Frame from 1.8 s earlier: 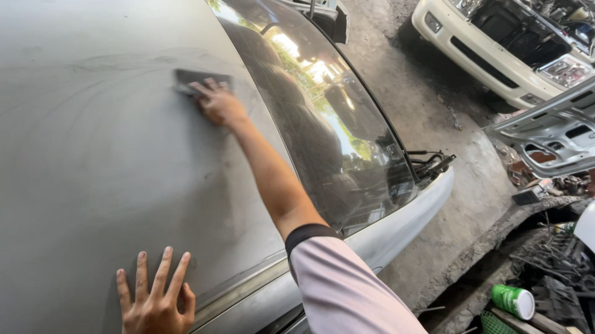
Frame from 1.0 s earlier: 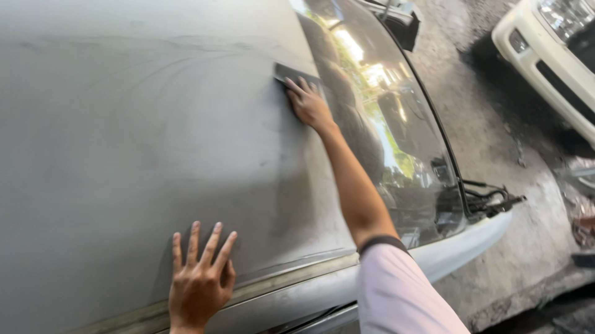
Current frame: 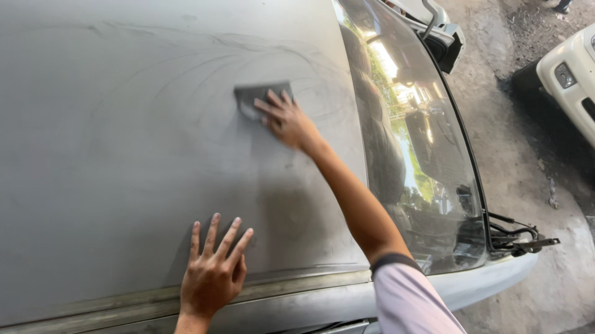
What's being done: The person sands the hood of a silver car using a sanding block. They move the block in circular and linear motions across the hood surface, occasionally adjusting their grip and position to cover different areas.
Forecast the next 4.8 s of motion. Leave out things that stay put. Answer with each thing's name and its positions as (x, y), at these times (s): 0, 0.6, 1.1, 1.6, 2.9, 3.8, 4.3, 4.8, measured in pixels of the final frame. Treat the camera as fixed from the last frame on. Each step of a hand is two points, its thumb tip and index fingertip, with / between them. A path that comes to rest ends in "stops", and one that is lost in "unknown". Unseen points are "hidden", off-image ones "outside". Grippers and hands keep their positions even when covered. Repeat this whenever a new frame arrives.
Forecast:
dark gray sandpaper pad: (263, 100) (281, 109) (286, 142) (336, 109) (336, 91) (294, 138) (330, 151) (274, 218)
left hand: (241, 254)/(249, 230) (241, 254)/(249, 230) (240, 254)/(249, 231) (238, 254)/(248, 231) (238, 256)/(248, 233) (239, 254)/(248, 231) (242, 246)/(250, 224) (273, 260)/(298, 235)
right hand: (262, 120)/(255, 100) (282, 128)/(273, 111) (290, 171)/(279, 150) (327, 124)/(328, 105) (332, 103)/(331, 84) (293, 159)/(285, 138) (321, 165)/(320, 145) (273, 242)/(269, 220)

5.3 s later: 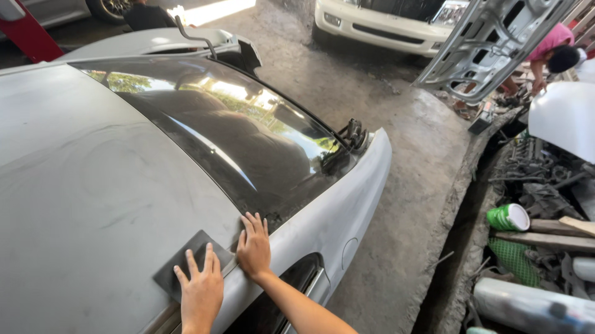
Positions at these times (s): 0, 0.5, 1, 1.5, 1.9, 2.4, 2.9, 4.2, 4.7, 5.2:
dark gray sandpaper pad: (193, 265) (130, 206) (190, 198) (181, 238) (100, 170) (129, 144) (160, 168) (163, 165) (142, 250) (120, 283)
left hand: (214, 274)/(209, 253) (162, 211)/(161, 189) (211, 211)/(216, 193) (200, 259)/(211, 231) (133, 167)/(131, 152) (157, 142)/(156, 131) (184, 177)/(189, 161) (184, 169)/(185, 159) (177, 260)/(179, 242) (149, 280)/(152, 273)
right hand: (244, 231)/(244, 216) (249, 239)/(248, 221) (251, 240)/(249, 222) (237, 240)/(238, 217) (239, 241)/(239, 219) (240, 243)/(237, 220) (242, 244)/(239, 221) (243, 238)/(238, 218) (229, 236)/(227, 217) (217, 240)/(214, 216)

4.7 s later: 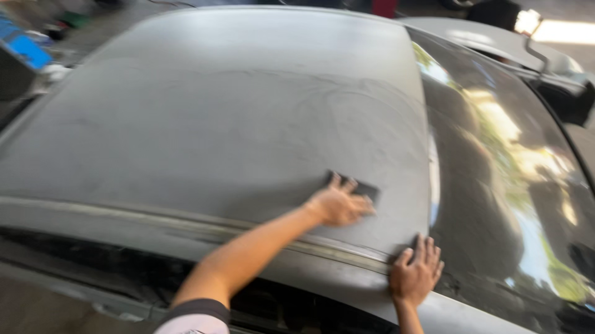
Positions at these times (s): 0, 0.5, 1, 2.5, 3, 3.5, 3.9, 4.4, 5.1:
dark gray sandpaper pad: (350, 192) (323, 198) (348, 203) (360, 207) (375, 193) (362, 175) (353, 219) (397, 199) (372, 228)
left hand: (360, 222)/(372, 211) (336, 214)/(341, 213) (337, 225)/(339, 218) (320, 244)/(329, 233) stops
right hand: (409, 249)/(422, 234) (399, 242)/(416, 223) (349, 231)/(342, 207) (350, 231)/(348, 199) (368, 212)/(368, 184) (358, 191)/(353, 170) (348, 241)/(346, 216) (390, 208)/(384, 180) (356, 244)/(361, 215)

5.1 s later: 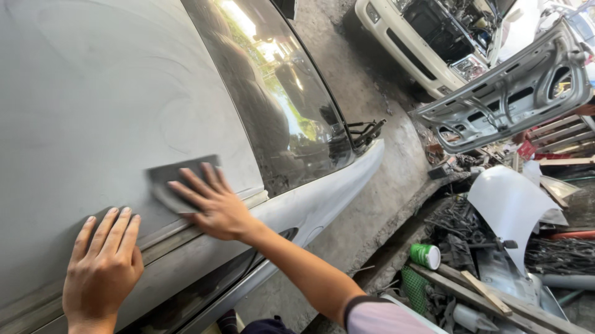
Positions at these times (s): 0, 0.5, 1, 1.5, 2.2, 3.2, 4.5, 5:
dark gray sandpaper pad: (184, 182) (210, 159) (196, 87) (143, 56) (182, 67) (88, 124) (73, 111) (148, 137)
left hand: (127, 237)/(133, 219) (132, 234)/(138, 217) (133, 237)/(137, 218) (132, 241)/(138, 223) (129, 240)/(135, 219) (127, 247)/(132, 225) (122, 252)/(129, 226) (128, 249)/(132, 227)
right hand: (175, 210)/(162, 175) (195, 178)/(187, 146) (183, 95)/(181, 68) (103, 56)/(99, 20) (173, 76)/(170, 55) (111, 159)/(74, 126) (69, 143)/(41, 103) (148, 165)/(124, 131)

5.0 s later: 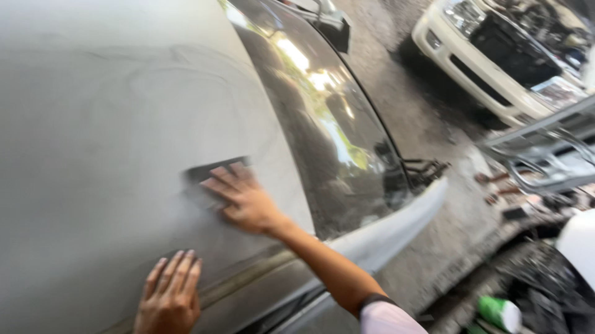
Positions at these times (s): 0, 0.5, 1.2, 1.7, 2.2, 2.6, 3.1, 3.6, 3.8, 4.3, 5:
dark gray sandpaper pad: (217, 181) (245, 104) (237, 111) (221, 78) (178, 80) (200, 140) (238, 118) (242, 96) (233, 185) (267, 151) (266, 228)
left hand: (191, 281)/(196, 261) (180, 289)/(192, 270) (198, 282)/(204, 261) (200, 281)/(203, 263) (199, 282)/(203, 265) (197, 287)/(202, 268) (186, 287)/(196, 267) (183, 287)/(195, 263) (187, 284)/(195, 256) (188, 278)/(197, 253) (190, 273)/(201, 249)
right hand: (214, 206)/(198, 176) (216, 100)/(223, 75) (222, 120)/(220, 98) (207, 80)/(209, 66) (173, 93)/(167, 77) (202, 159)/(191, 141) (233, 137)/(228, 117) (236, 107)/(236, 92) (237, 206)/(223, 185) (258, 167)/(259, 146) (259, 254)/(256, 223)

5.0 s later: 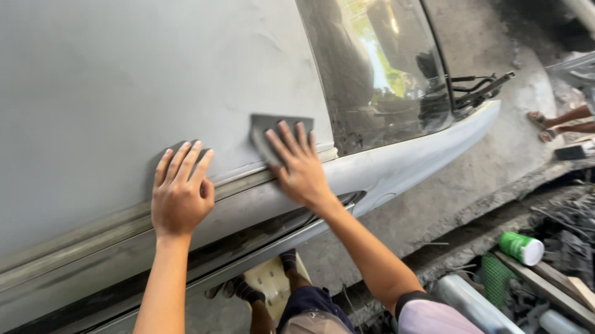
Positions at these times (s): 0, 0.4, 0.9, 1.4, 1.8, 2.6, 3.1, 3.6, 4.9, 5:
dark gray sandpaper pad: (282, 136) (305, 111) (291, 105) (281, 54) (215, 29) (268, 62) (269, 7) outside outside (224, 16)
left hand: (201, 174)/(210, 152) (193, 172)/(205, 151) (188, 172)/(200, 150) (187, 165)/(193, 146) (191, 172)/(196, 150) (201, 182)/(204, 157) (204, 184)/(208, 166) (206, 182)/(205, 159) (204, 190)/(204, 163) (206, 191)/(205, 164)
right hand: (274, 163)/(270, 130) (287, 131)/(293, 102) (272, 123)/(277, 94) (264, 65)/(266, 40) (212, 46)/(194, 11) (267, 85)/(248, 51) (240, 12)/outside outside outside (220, 39)/(212, 13)

